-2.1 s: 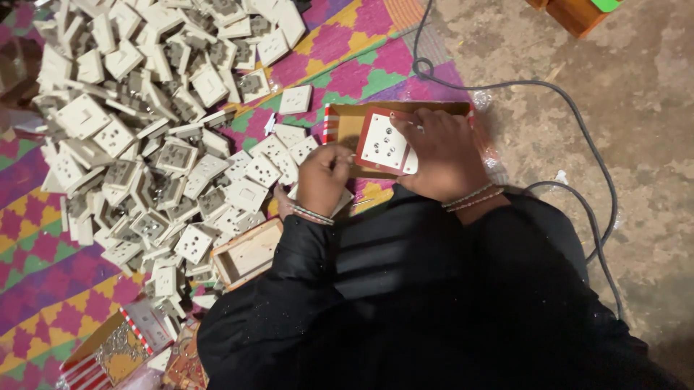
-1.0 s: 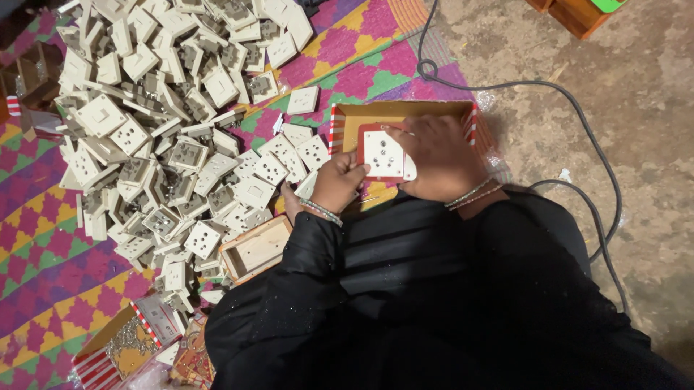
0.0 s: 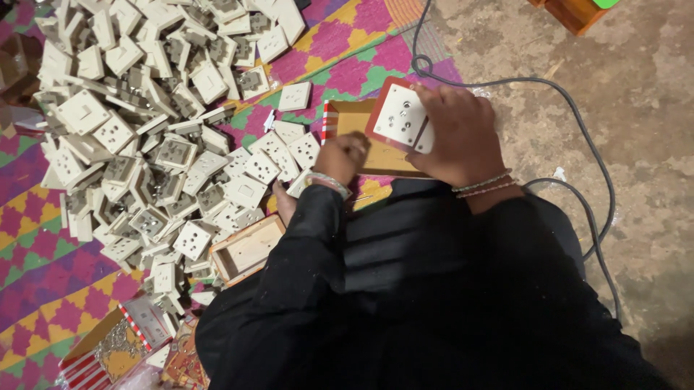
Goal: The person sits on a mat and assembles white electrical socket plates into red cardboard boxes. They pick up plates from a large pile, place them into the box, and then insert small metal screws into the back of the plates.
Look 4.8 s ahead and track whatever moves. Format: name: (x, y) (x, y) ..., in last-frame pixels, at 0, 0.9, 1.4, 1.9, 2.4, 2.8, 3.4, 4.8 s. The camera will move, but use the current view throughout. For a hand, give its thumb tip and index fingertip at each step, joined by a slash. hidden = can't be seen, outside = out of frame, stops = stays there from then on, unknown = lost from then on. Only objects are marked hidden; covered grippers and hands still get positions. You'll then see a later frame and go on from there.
red plate with white socket and switch: (421, 125) (426, 123) (428, 127) (409, 140) (389, 160) (389, 164) (416, 134) (399, 145)
left hand: (359, 146)/(362, 144) (370, 154)/(367, 152) (377, 139)/(374, 135) (339, 132)/(336, 132) (351, 136)/(347, 136) (350, 144)/(343, 141) (352, 132)/(354, 134) (384, 166)/(385, 163)
right hand: (411, 157)/(418, 87) (414, 156)/(429, 89) (415, 158)/(432, 93) (404, 169)/(408, 105) (392, 187)/(375, 131) (392, 188)/(370, 137) (409, 166)/(408, 97) (392, 176)/(384, 116)

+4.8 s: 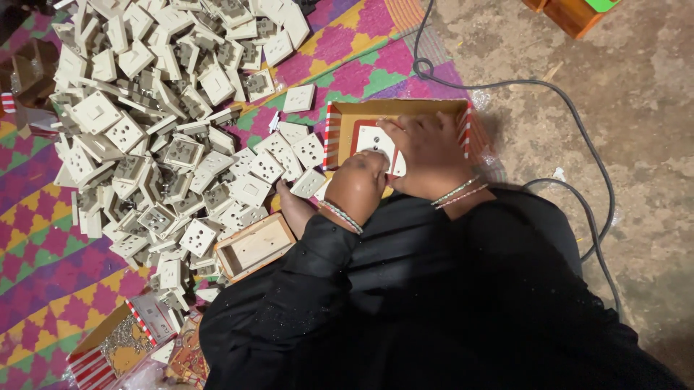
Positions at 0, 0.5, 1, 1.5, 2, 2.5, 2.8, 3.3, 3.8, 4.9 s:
red plate with white socket and switch: (397, 151) (397, 154) (398, 149) (447, 119) (434, 127) (400, 148) (397, 153) (395, 166) (378, 253) (418, 327)
left hand: (381, 171)/(383, 168) (387, 169)/(387, 169) (389, 167)/(380, 166) (373, 140)/(372, 136) (384, 132)/(376, 131) (356, 142)/(357, 138) (386, 133)/(384, 133) (383, 145)/(382, 143) (363, 212)/(363, 199) (339, 299)/(348, 269)
right hand: (390, 181)/(382, 123) (390, 182)/(377, 125) (389, 175)/(380, 115) (426, 147)/(457, 71) (418, 160)/(436, 84) (396, 180)/(390, 105) (401, 185)/(388, 107) (395, 200)/(378, 120) (387, 288)/(342, 248) outside/(437, 347)

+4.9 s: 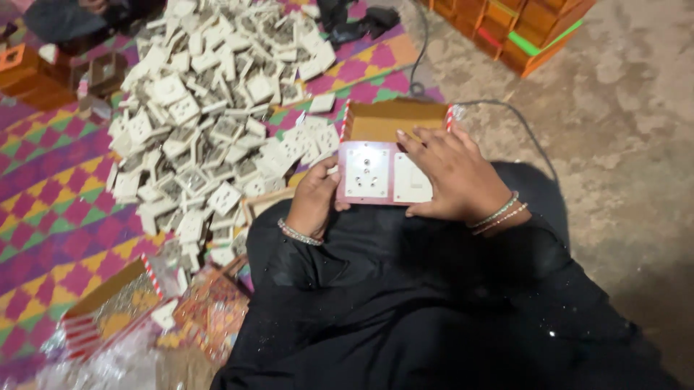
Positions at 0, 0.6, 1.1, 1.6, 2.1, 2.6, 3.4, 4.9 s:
red plate with white socket and switch: (391, 174) (380, 91) (406, 85) (401, 85) (396, 98) (382, 109) (386, 107) (402, 90)
left hand: (338, 174)/(345, 161) (342, 122)/(351, 124) (382, 170)/(382, 169) (382, 164)/(379, 165) (359, 128)/(358, 128) (378, 124)/(377, 124) (385, 124)/(386, 112) (391, 156)/(390, 156)
right hand: (411, 214)/(402, 136) (395, 127)/(408, 59) (410, 116)/(431, 62) (408, 117)/(424, 67) (404, 126)/(414, 87) (394, 138)/(398, 95) (396, 135)/(402, 91) (405, 122)/(424, 79)

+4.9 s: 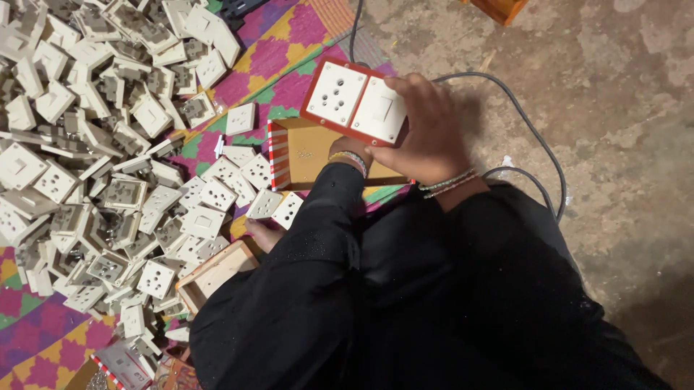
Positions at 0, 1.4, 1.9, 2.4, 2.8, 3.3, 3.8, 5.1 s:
red plate with white socket and switch: (358, 103) (345, 136) (338, 132) (357, 119) (359, 118) (349, 140) (331, 175) (353, 127)
left hand: (365, 144)/(363, 142) (379, 163)/(380, 157) (374, 185)/(381, 164) (330, 167)/(327, 163) (364, 137)/(361, 125) (304, 156)/(299, 150) (304, 163)/(301, 159) (301, 147)/(300, 146)
right hand: (374, 149)/(390, 82) (372, 149)/(363, 105) (367, 163)/(366, 103) (380, 159)/(387, 91) (383, 162)/(391, 91) (378, 177)/(374, 115) (368, 203)/(365, 169) (380, 165)/(384, 111)

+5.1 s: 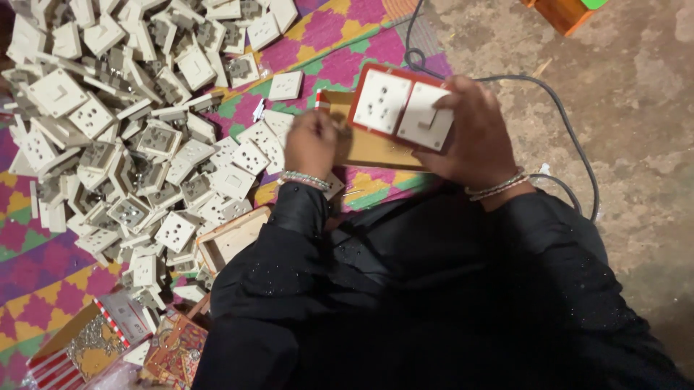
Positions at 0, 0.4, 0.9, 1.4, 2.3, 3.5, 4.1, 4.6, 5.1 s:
red plate with white socket and switch: (402, 108) (422, 99) (409, 118) (358, 162) (350, 183) (388, 130) (400, 147) (407, 156) (441, 154)
left hand: (336, 122)/(334, 121) (388, 143)/(387, 140) (385, 127)/(382, 107) (321, 153)/(320, 151) (381, 172)/(383, 160) (330, 136)/(341, 116) (359, 140)/(373, 126) (373, 139)/(387, 126) (399, 169)/(404, 163)
right hand: (418, 151)/(440, 97) (431, 148)/(462, 86) (422, 163)/(456, 86) (390, 196)/(395, 119) (382, 216)/(376, 144) (401, 175)/(430, 116) (386, 203)/(374, 155) (389, 197)/(369, 157) (419, 168)/(423, 114)

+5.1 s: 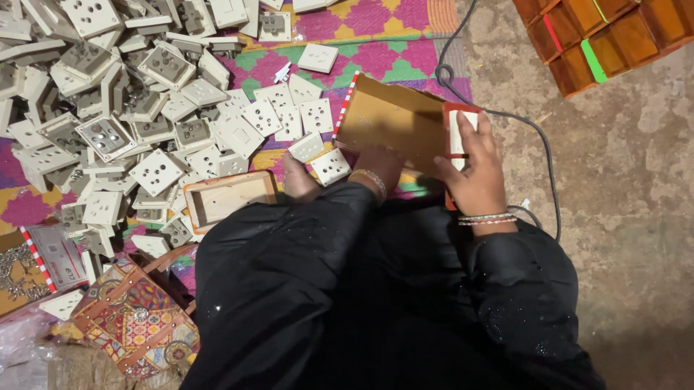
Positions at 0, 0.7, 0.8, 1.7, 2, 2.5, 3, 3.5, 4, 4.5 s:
red plate with white socket and switch: (463, 155) (458, 150) (462, 148) (434, 163) stops
left hand: (396, 167)/(399, 162) (365, 117)/(365, 118) (368, 121)/(367, 120) (415, 116)/(412, 112) (420, 119)/(417, 115) stops
right hand: (438, 163)/(459, 115) (450, 155)/(460, 105) (453, 152)/(461, 100) (454, 152)/(436, 120) (452, 157)/(428, 115) (456, 156)/(438, 121) (449, 155)/(433, 116) stops

